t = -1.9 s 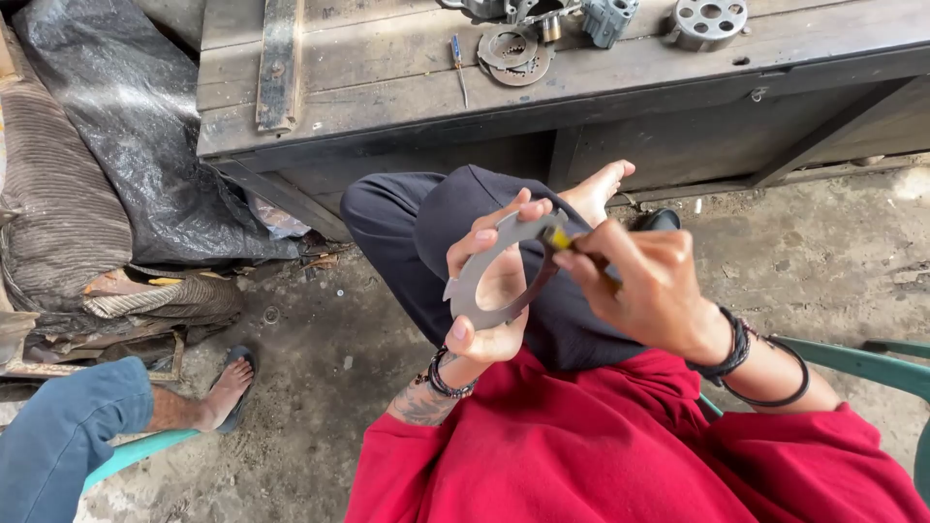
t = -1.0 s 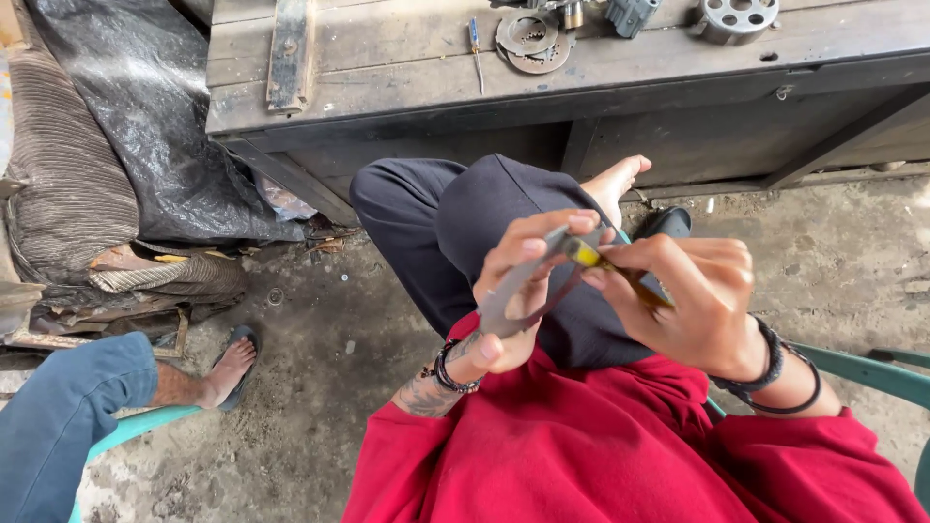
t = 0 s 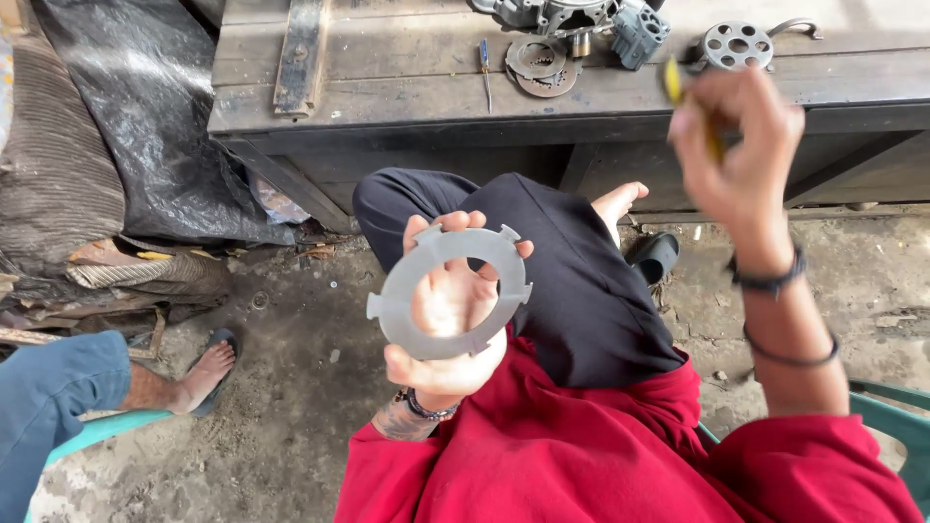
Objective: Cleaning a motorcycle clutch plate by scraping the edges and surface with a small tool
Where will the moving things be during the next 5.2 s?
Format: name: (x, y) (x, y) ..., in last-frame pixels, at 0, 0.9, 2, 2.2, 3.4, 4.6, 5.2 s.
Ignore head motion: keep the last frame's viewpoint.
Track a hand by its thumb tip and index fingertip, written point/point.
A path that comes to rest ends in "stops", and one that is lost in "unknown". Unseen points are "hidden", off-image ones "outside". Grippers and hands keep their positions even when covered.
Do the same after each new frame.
silver tabbed clutch plate: (452, 293) (410, 292) (395, 279) (396, 280) (473, 286) (522, 245) (526, 247)
yellow-handled brush: (700, 119) (597, 74) (604, 71) stops
blue-handled screwdriver: (485, 71) (485, 71) (490, 65) (485, 53) (634, 97) (609, 139) (606, 145)
left hand: (384, 352)/(420, 224) (345, 344)/(385, 232) (327, 320)/(369, 228) (330, 318)/(369, 230) (391, 329)/(404, 229) (439, 266)/(469, 174) (439, 260)/(473, 170)
right hand: (692, 104)/(688, 101) (592, 72)/(578, 71) (494, 76)/(508, 76) (496, 61)/(508, 79) (608, 95)/(615, 98) (609, 148)/(604, 135) (599, 139)/(585, 150)

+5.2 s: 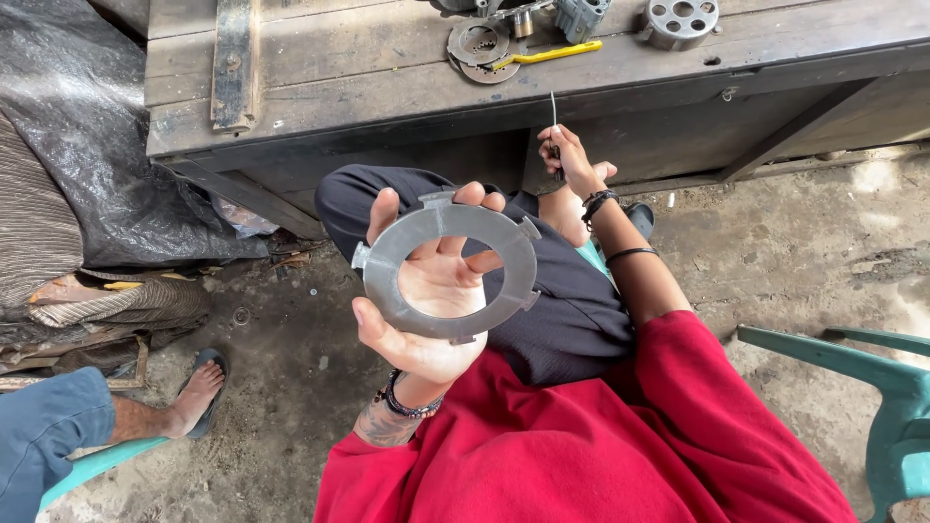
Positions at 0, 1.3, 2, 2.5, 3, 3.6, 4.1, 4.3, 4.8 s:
silver tabbed clutch plate: (449, 272) (450, 283) (471, 278) stops
blue-handled screwdriver: (557, 134) (530, 327) stops
left hand: (356, 299)/(386, 198) (428, 261)/(468, 238) (440, 260)/(478, 237) (437, 260)/(477, 237) (434, 255)/(472, 235) (429, 259)/(464, 243) (430, 254)/(463, 239) stops
right hand: (553, 126)/(541, 138) (508, 321)/(482, 272) (472, 275)/(492, 272) (483, 283)/(495, 284) (482, 273)/(490, 288) (471, 266)/(480, 270) (471, 268)/(481, 274) stops

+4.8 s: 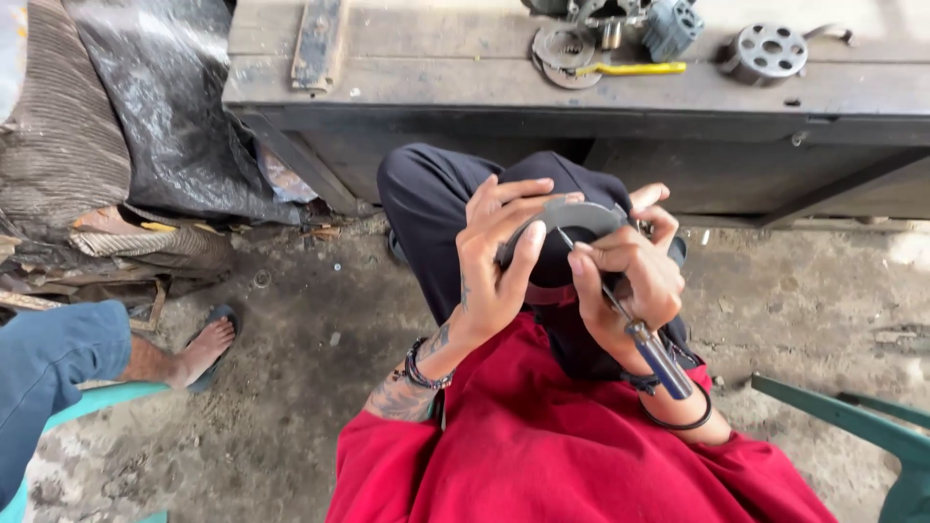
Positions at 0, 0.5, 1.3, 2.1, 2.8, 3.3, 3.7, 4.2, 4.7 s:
silver tabbed clutch plate: (567, 253) (566, 254) (561, 255) (515, 243) (328, 418) (300, 426) (261, 505) (350, 449) (354, 417)
blue-handled screwdriver: (628, 318) (627, 320) (627, 312) (648, 298) (372, 387) (326, 313) (388, 324) (379, 346) (375, 373)
left hand: (543, 220)/(572, 209) (538, 225)/(570, 210) (536, 221)/(566, 215) (472, 200)/(510, 214) (259, 416)/(316, 334) outside/(289, 342) outside/(248, 323) outside/(302, 383) (424, 496)/(392, 451)
right hand: (569, 251)/(577, 259) (574, 251)/(580, 265) (570, 239)/(578, 253) (595, 240)/(598, 231) (294, 398)/(283, 385) (312, 338)/(306, 315) (338, 348)/(331, 338) (360, 375)/(346, 370) (328, 389)/(317, 370)

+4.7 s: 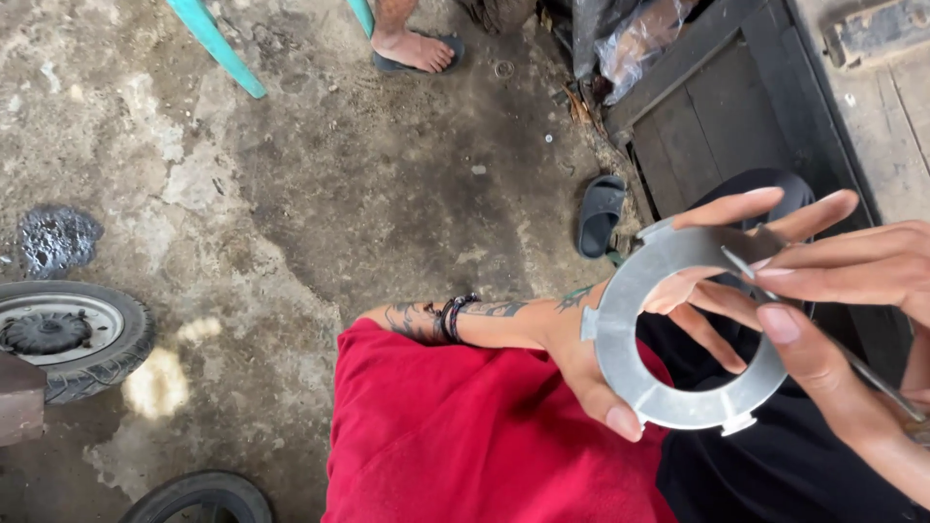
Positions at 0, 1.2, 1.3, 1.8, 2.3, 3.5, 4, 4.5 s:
silver tabbed clutch plate: (693, 327) (706, 323) (719, 337) (847, 407) (830, 439) (913, 488) (903, 481) (912, 485)
blue-handled screwdriver: (872, 378) (915, 392) outside outside outside outside outside outside
left hand: (646, 432)/(699, 391) (669, 390)/(730, 280) (684, 393)/(788, 268) (874, 376)/(923, 407) (849, 398)/(880, 407) (885, 432)/outside (857, 432)/(919, 432) (877, 427)/outside
right hand: (770, 309)/(772, 282) (787, 320)/(774, 273) (830, 330)/(817, 289) (916, 430)/(901, 375) outside (923, 492)/(906, 505) (921, 494)/(894, 495) (924, 490)/(907, 493)

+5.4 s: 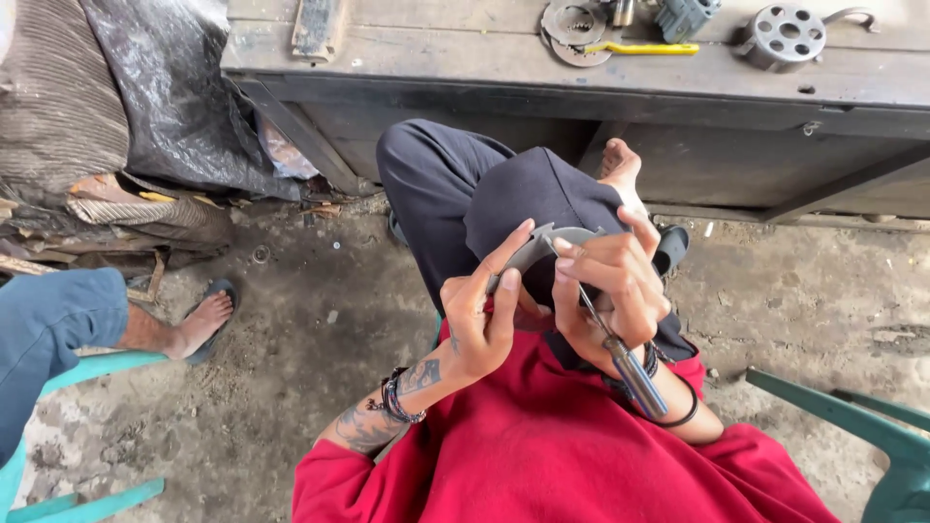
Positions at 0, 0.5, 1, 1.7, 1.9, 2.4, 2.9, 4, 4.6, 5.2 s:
silver tabbed clutch plate: (561, 276) (563, 274) (565, 272) (658, 256) (653, 252) (627, 256) (623, 262) (627, 283) (606, 270) (604, 266)
blue-handled screwdriver: (609, 337) (613, 336) (615, 338) (721, 333) (722, 329) (693, 335) (674, 328) (687, 349) (659, 346) (664, 338)
left hand: (509, 271)/(527, 224) (512, 271)/(532, 224) (506, 275)/(525, 231) (597, 243)/(601, 235) (584, 240)/(587, 194) (578, 245)/(607, 207) (571, 255)/(595, 211) (582, 275)/(599, 218) (573, 263)/(582, 211) (568, 258)/(580, 208)
right hand: (561, 260)/(558, 262) (568, 261)/(565, 268) (567, 266)/(557, 268) (696, 261)/(685, 259) (700, 261)/(679, 256) (652, 250)/(641, 251) (637, 252)/(633, 255) (647, 272)/(648, 275) (620, 266)/(616, 273) (619, 252)/(612, 259)

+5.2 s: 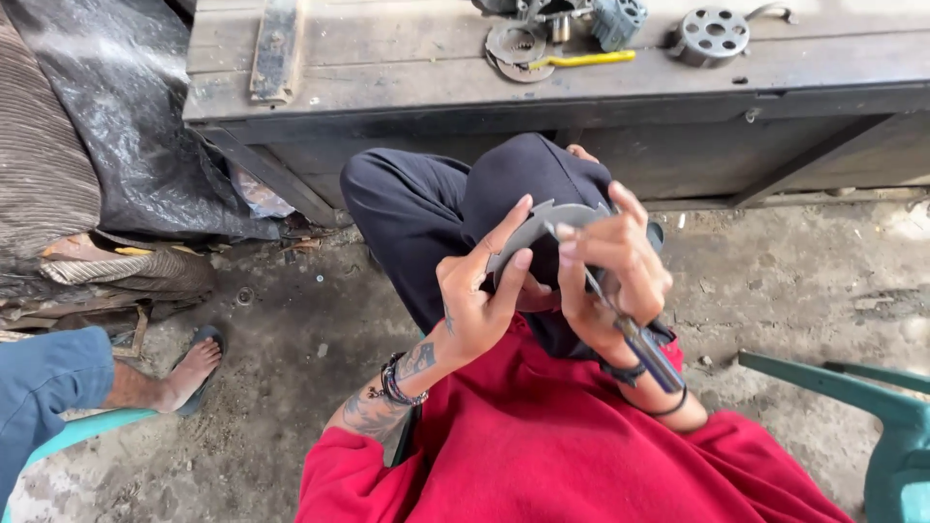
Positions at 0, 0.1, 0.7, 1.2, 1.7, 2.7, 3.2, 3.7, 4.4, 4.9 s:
silver tabbed clutch plate: (554, 254) (556, 258) (557, 257) (557, 257) (551, 252) (542, 256) (527, 259) stops
blue-handled screwdriver: (618, 315) (614, 315) (614, 316) (610, 312) (610, 324) (602, 315) (594, 319) (589, 320) (594, 323) (599, 311)
left hand: (520, 252)/(525, 203) (523, 254)/(525, 206) (521, 253)/(527, 205) (524, 251)/(527, 203) (514, 247)/(526, 203) (518, 250)/(521, 202) (506, 252)/(503, 207) (503, 254)/(500, 209) (505, 257)/(504, 207) (508, 255)/(510, 205)
right hand: (565, 239)/(560, 247) (562, 237)/(559, 244) (563, 239)/(558, 248) (563, 233)/(558, 237) (564, 248)/(550, 258) (547, 243)/(547, 246) (547, 246)/(548, 258) (545, 245)/(540, 261) (542, 251)/(546, 263) (545, 236)/(554, 244)

